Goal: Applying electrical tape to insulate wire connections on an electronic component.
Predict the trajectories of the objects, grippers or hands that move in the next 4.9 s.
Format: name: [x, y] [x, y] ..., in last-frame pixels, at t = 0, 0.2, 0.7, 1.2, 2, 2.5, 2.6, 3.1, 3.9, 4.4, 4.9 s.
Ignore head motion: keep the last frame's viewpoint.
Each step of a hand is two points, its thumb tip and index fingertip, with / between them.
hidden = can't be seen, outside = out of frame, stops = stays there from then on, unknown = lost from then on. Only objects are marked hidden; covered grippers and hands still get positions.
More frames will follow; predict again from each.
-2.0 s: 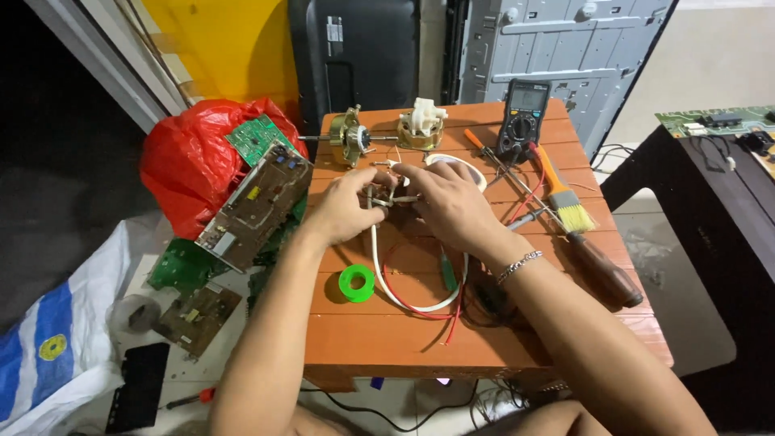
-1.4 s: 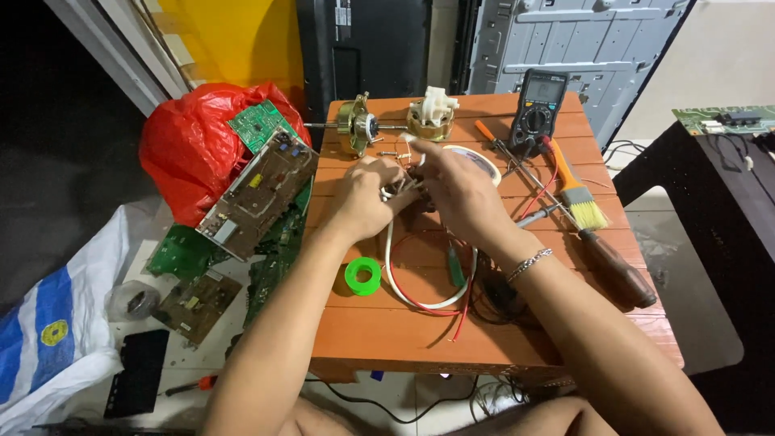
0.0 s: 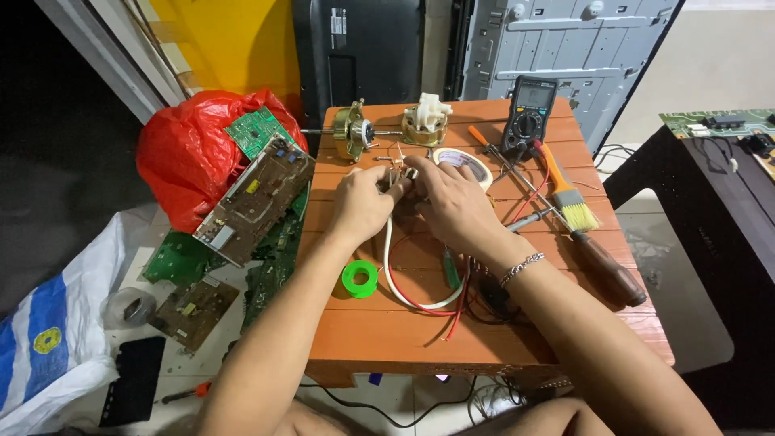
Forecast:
short strip of masking tape: [401, 160] [401, 162] [411, 148] [407, 165] [411, 172] [410, 171] [409, 170] [410, 163] [411, 151] [400, 158] [409, 152]
left hand: [405, 185]/[399, 191] [407, 182]/[398, 192] [403, 182]/[395, 190] [408, 181]/[396, 191] [407, 191]/[397, 190] [414, 204]/[393, 201] [414, 203]/[394, 201] [415, 202]/[399, 196] [403, 207]/[400, 190] [392, 201]/[398, 190] [385, 200]/[367, 180]
right hand: [422, 209]/[408, 153] [418, 209]/[408, 159] [423, 203]/[418, 146] [419, 205]/[417, 162] [422, 200]/[418, 169] [427, 197]/[419, 172] [425, 198]/[419, 173] [425, 200]/[415, 180] [429, 204]/[416, 150] [415, 213]/[406, 163] [425, 192]/[412, 158]

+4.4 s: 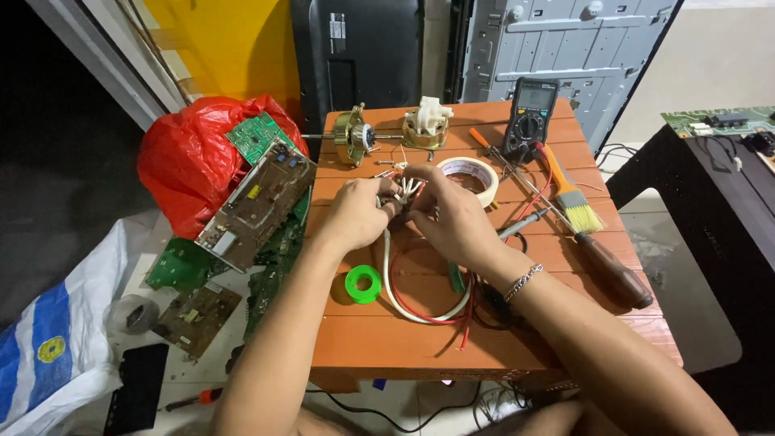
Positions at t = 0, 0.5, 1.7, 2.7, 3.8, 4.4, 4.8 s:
motor stator with white and red wires: [403, 196] [402, 201] [401, 204] [390, 203] stops
short strip of masking tape: [401, 166] [410, 160] [446, 162] [421, 198] [386, 185] [397, 182] [397, 183]
left hand: [392, 209]/[399, 198] [386, 209]/[368, 189] [431, 209]/[412, 231] [382, 230]/[383, 222] [392, 239]/[393, 235] [390, 231]/[391, 227] [387, 229]/[389, 223]
right hand: [416, 221]/[406, 172] [426, 201]/[413, 167] [449, 172]/[453, 148] [424, 210]/[418, 186] [381, 218]/[387, 171] [396, 212]/[396, 171] [397, 202]/[394, 173]

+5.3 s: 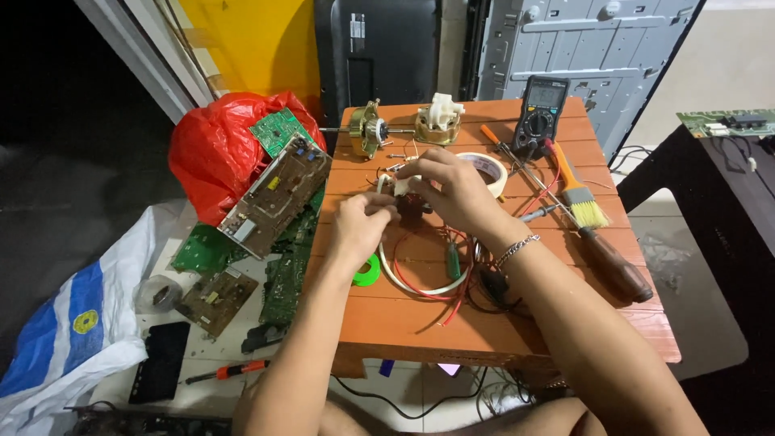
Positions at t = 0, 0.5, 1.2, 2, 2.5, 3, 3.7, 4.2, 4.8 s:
short strip of masking tape: [404, 185] [403, 195] [393, 200] [389, 201] [387, 202] hidden hidden [392, 206] [390, 199]
right hand: [412, 185]/[400, 178] [414, 194]/[408, 188] [400, 194]/[401, 193] [395, 194]/[390, 195] [397, 203]/[400, 197] [392, 193]/[399, 198] [390, 195]/[402, 194] [396, 197]/[398, 192] [392, 195]/[397, 190]

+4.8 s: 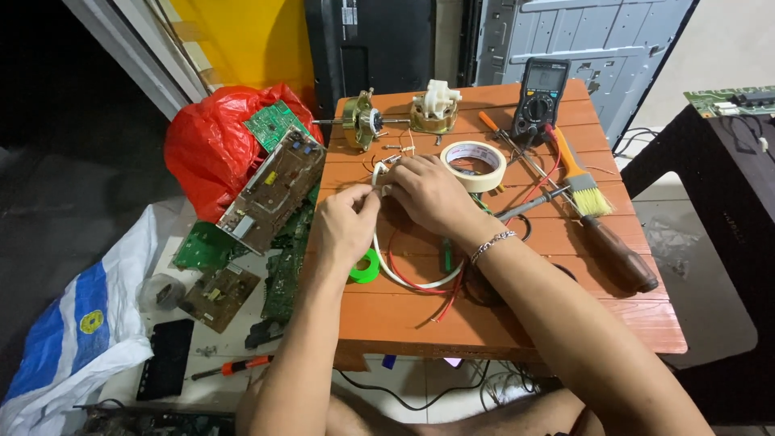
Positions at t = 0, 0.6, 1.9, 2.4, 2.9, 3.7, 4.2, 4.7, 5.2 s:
left hand: [374, 197]/[381, 197] [370, 194]/[376, 205] [395, 189]/[393, 194] [366, 196]/[368, 209] [370, 195]/[371, 199] [367, 197]/[372, 211] [386, 207]/[372, 203] [390, 207]/[385, 207] [403, 196]/[391, 193]
right hand: [387, 188]/[391, 182] [387, 195]/[391, 190] [408, 182]/[402, 177] [388, 193]/[381, 181] [386, 191]/[385, 183] [386, 199]/[385, 192] [391, 199]/[391, 181] [399, 196]/[398, 192] [408, 206]/[407, 197]

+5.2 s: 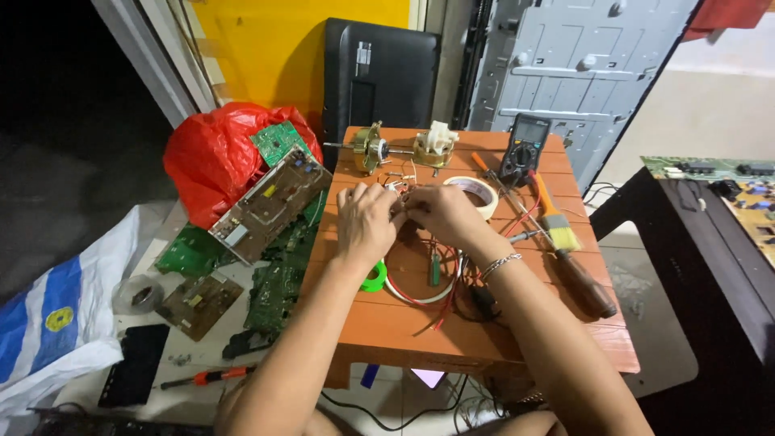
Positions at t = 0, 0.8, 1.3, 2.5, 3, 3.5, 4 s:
roll of cream masking tape: [470, 196] [470, 196] [454, 176] [420, 157] [418, 158] [419, 167] [410, 154]
left hand: [405, 212]/[395, 208] [406, 207]/[402, 208] [425, 184]/[424, 156] [437, 192]/[440, 176] [437, 192]/[435, 172] [434, 188]/[428, 175] [439, 181]/[431, 168]
right hand: [410, 220]/[410, 211] [455, 177]/[452, 165] [477, 183]/[468, 176] [456, 160]/[458, 163] [440, 174]/[459, 160] [453, 166]/[457, 172] [434, 178]/[461, 163]

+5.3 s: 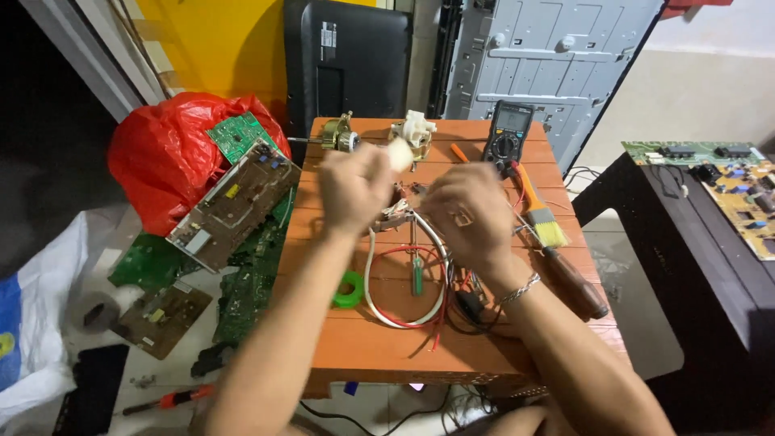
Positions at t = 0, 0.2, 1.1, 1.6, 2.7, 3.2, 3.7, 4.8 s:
roll of cream masking tape: [390, 156] [402, 153] [456, 178] stops
short strip of masking tape: [415, 200] [529, 139] [407, 196] [401, 196] [402, 209] stops
left hand: [392, 159]/[392, 171] [412, 170]/[408, 175] [396, 224]/[389, 210] [393, 215]/[388, 212] [390, 218]/[392, 208] [389, 214]/[394, 206] [388, 216]/[396, 205] [404, 213]/[398, 205]
right hand: [436, 185]/[436, 192] [535, 137]/[539, 144] [406, 209]/[410, 193] [399, 212]/[398, 188] [394, 216]/[395, 209] [400, 221]/[397, 210] [409, 208]/[410, 185] [416, 199]/[416, 173]

